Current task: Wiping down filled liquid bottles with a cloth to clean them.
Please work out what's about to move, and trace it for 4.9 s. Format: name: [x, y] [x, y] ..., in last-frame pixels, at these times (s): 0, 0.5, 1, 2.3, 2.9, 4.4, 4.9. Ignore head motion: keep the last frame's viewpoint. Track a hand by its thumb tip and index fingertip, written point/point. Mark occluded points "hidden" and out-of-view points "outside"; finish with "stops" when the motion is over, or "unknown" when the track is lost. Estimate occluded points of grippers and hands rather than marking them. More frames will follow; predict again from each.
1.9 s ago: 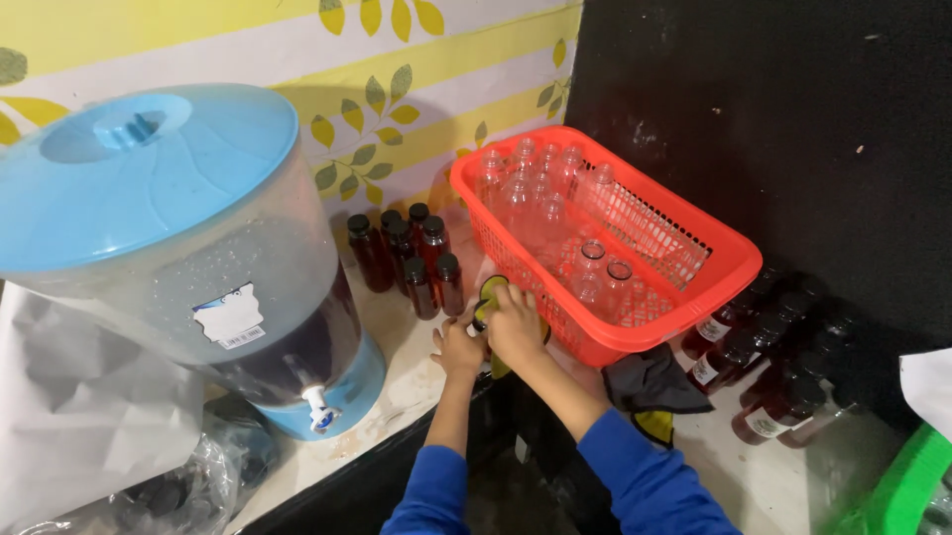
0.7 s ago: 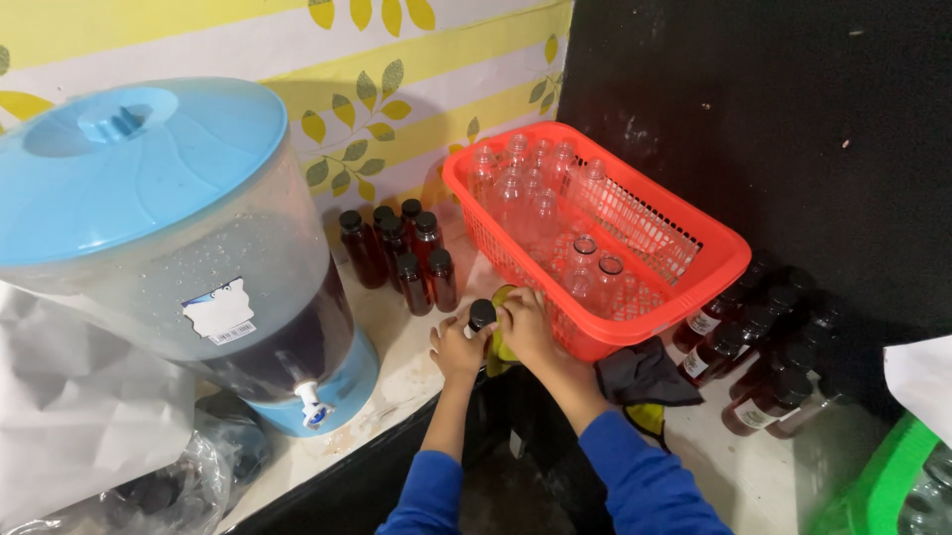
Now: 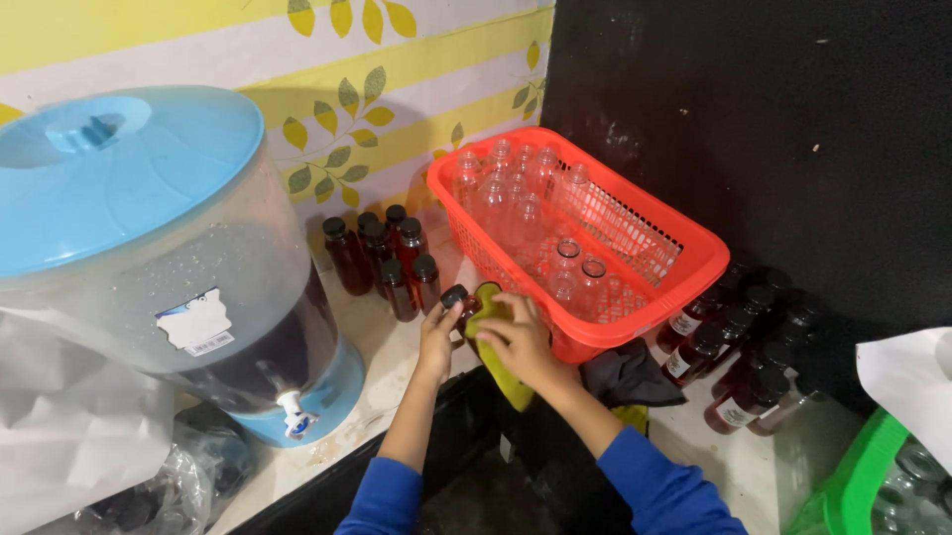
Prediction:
black-capped bottle of dark red liquid: [469, 320] [468, 313] [469, 347] [456, 346] [463, 348] [449, 343] [458, 349]
yellow cloth with dark edging: [500, 357] [503, 352] [489, 341] [479, 364] [491, 376] [497, 389] [483, 374]
left hand: [464, 298]/[457, 293] [449, 289]/[459, 291] [455, 289]/[453, 292] [459, 258]/[445, 280] [480, 308]/[459, 302] [454, 308]/[418, 300] [456, 304]/[453, 305]
right hand: [480, 330]/[482, 320] [463, 345]/[464, 315] [470, 337]/[460, 335] [454, 354]/[441, 343] [485, 349]/[487, 332] [504, 356]/[495, 348] [463, 336]/[459, 323]

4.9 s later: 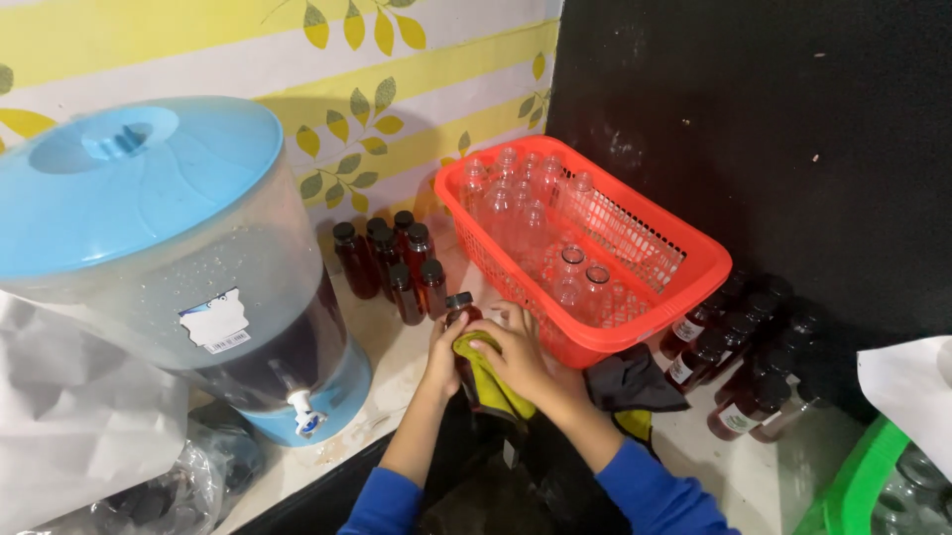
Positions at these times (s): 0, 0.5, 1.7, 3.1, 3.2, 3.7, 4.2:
yellow cloth with dark edging: [491, 379] [485, 379] [489, 333] [484, 347] [490, 358] [488, 372] [491, 359]
left hand: [465, 309]/[461, 311] [461, 321]/[456, 321] [461, 314]/[464, 315] [454, 310]/[457, 308] [447, 313]/[458, 311] [445, 308]/[450, 305] [486, 311]/[467, 301]
right hand: [472, 341]/[468, 328] [477, 392]/[467, 379] [480, 344]/[472, 324] [467, 337]/[474, 327] [474, 342]/[483, 336] [466, 358]/[462, 352] [478, 301]/[485, 312]

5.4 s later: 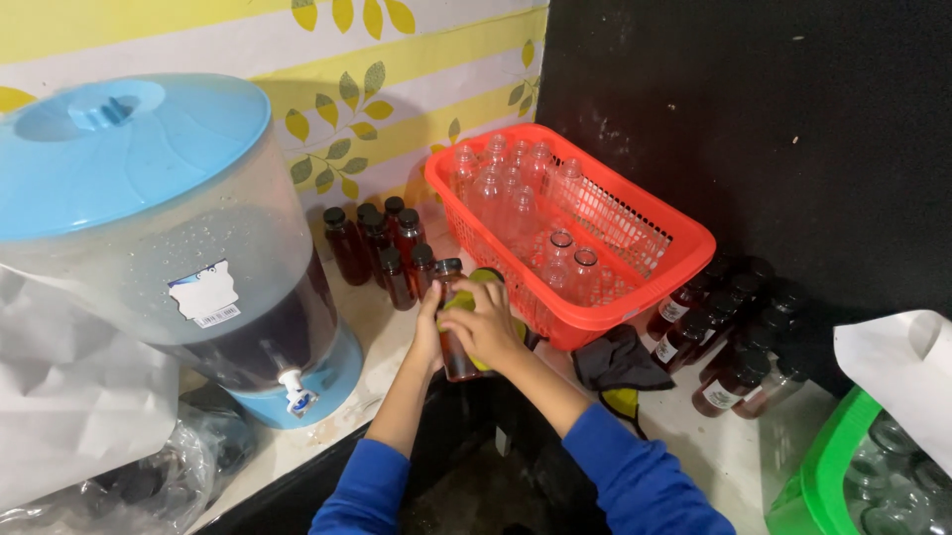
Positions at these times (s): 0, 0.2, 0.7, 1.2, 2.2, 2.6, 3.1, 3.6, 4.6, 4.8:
black-capped bottle of dark red liquid: [454, 325] [462, 330] [450, 312] [444, 306] [434, 311] stops
yellow cloth with dark edging: [479, 305] [476, 319] [475, 320] [470, 333] [462, 311] stops
left hand: [436, 263]/[434, 273] [444, 274]/[449, 276] [475, 306]/[448, 276] [456, 309]/[444, 288] [446, 298]/[434, 290] [447, 293]/[436, 285] [450, 305]/[436, 292] stops
right hand: [440, 323]/[444, 320] [451, 291]/[456, 290] [459, 274]/[467, 274] [455, 298]/[452, 291] [434, 300]/[444, 299] [440, 290]/[447, 286] [438, 296]/[440, 298] [438, 288]/[446, 288] [434, 290]/[441, 293] [432, 294]/[440, 290]

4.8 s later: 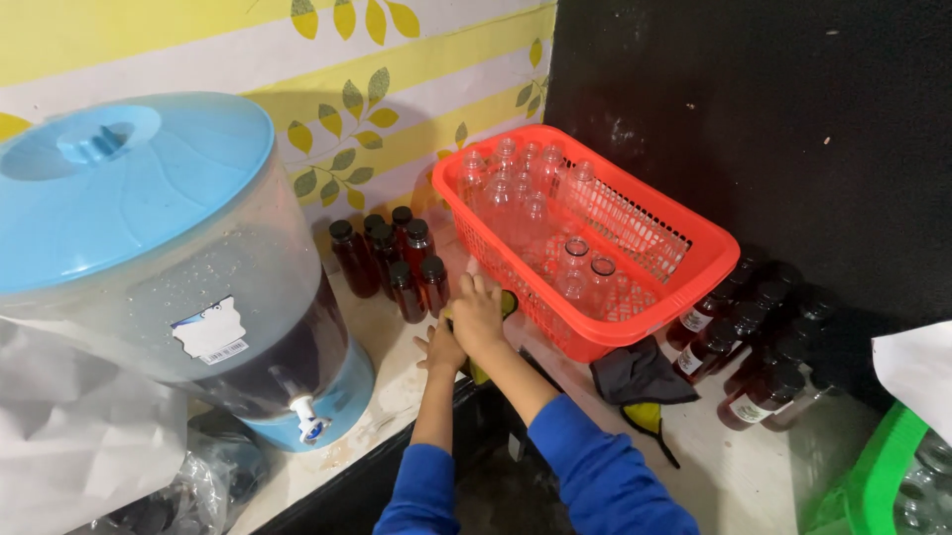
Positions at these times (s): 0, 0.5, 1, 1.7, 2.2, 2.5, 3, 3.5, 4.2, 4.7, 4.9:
black-capped bottle of dark red liquid: [449, 327] [456, 329] [460, 331] [475, 348] [472, 338] [480, 354] [458, 325] [468, 342] [455, 329] [453, 310] [454, 309]
yellow cloth with dark edging: [480, 337] [476, 353] [485, 355] [498, 345] [499, 353] [495, 344] [494, 353] [491, 332] [492, 392] [489, 351] [486, 351]
left hand: [469, 320]/[447, 307] [469, 320]/[448, 306] [474, 337]/[456, 311] [479, 307]/[479, 302] [444, 279]/[471, 293] [465, 287]/[490, 304] [453, 291]/[446, 305] [452, 279]/[471, 300] [465, 282]/[453, 289] [428, 265]/[455, 291] [410, 271]/[459, 282]
right hand: [448, 313]/[455, 308] [460, 316]/[468, 314] [483, 313]/[484, 307] [482, 322]/[480, 310] [468, 351]/[459, 345] [476, 303]/[472, 290] [482, 349]/[477, 333] [455, 332]/[457, 325] [481, 351]/[475, 333] [453, 367]/[456, 366] [451, 368]/[453, 364]

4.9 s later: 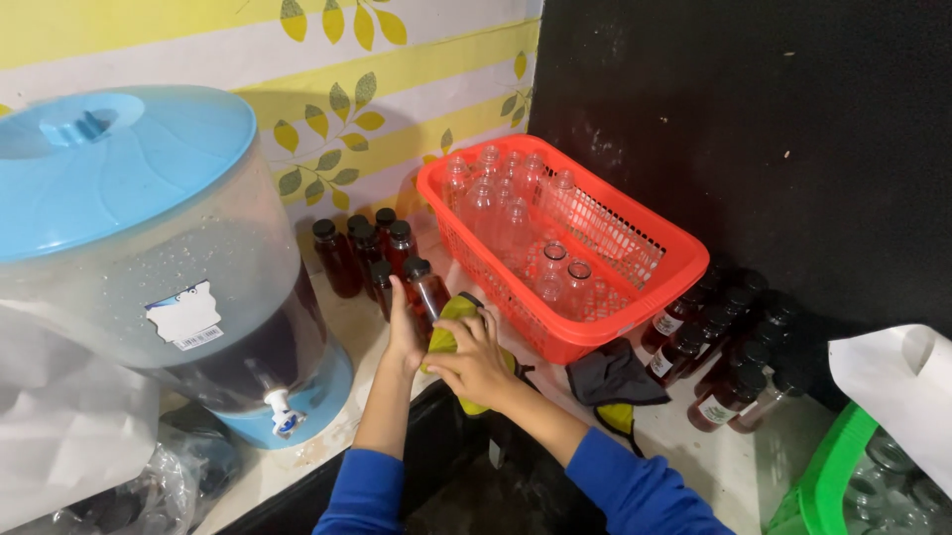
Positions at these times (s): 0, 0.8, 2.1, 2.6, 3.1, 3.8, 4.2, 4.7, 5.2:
black-capped bottle of dark red liquid: [433, 308] [457, 337] [443, 327] [440, 327] [436, 327] [422, 373] [433, 359] [449, 317] [452, 324]
yellow cloth with dark edging: [463, 349] [478, 326] [472, 343] [476, 329] [462, 353] [476, 361] [475, 364] [478, 316] [494, 355]
left hand: [389, 269]/[438, 283] [483, 318]/[454, 288] [459, 329]/[437, 304] [442, 326]/[433, 316] [441, 322]/[434, 311] [417, 401]/[390, 382] [450, 371]/[426, 386] [488, 347]/[458, 340] [470, 345]/[447, 339]
right hand: [428, 365]/[430, 361] [454, 281]/[452, 275] [439, 303]/[448, 300] [425, 320]/[428, 314] [442, 306]/[451, 300] [474, 321]/[476, 316] [473, 328]/[476, 324] [467, 286]/[468, 278] [456, 301]/[461, 296]

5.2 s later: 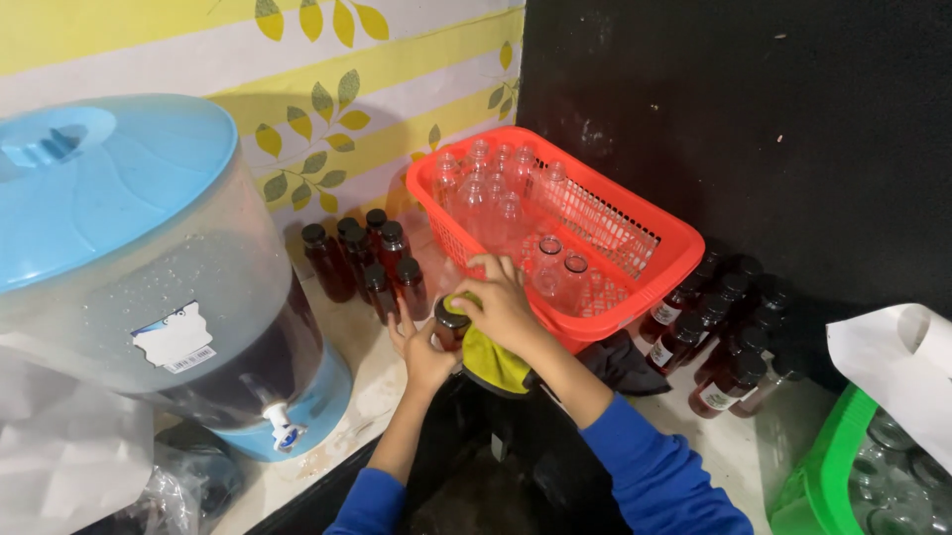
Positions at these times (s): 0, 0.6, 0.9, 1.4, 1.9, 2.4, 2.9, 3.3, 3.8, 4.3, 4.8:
black-capped bottle of dark red liquid: [449, 325] [441, 333] [445, 331] [450, 340] [462, 343] [444, 358] [436, 350] [436, 345] [432, 334] stops
yellow cloth with dark edging: [494, 357] [478, 356] [487, 360] [497, 374] [497, 346] [491, 362] [467, 354] [461, 327] [457, 326] [462, 345] [459, 340]
left hand: [469, 346]/[445, 341] [451, 346]/[441, 338] [455, 351]/[434, 331] [463, 358]/[438, 333] [485, 360]/[467, 356] [462, 363]/[449, 367] [438, 320]/[446, 333] [420, 314]/[431, 332] [444, 339]/[423, 309] stops
right hand: [453, 304]/[458, 298] [442, 328]/[446, 324] [460, 308]/[465, 303] [454, 313]/[461, 308] [478, 291]/[482, 290] [476, 316]/[480, 311] [450, 324]/[455, 321] [433, 326]/[436, 322] [429, 313]/[435, 309] [433, 306]/[438, 304] [429, 304]/[433, 303]

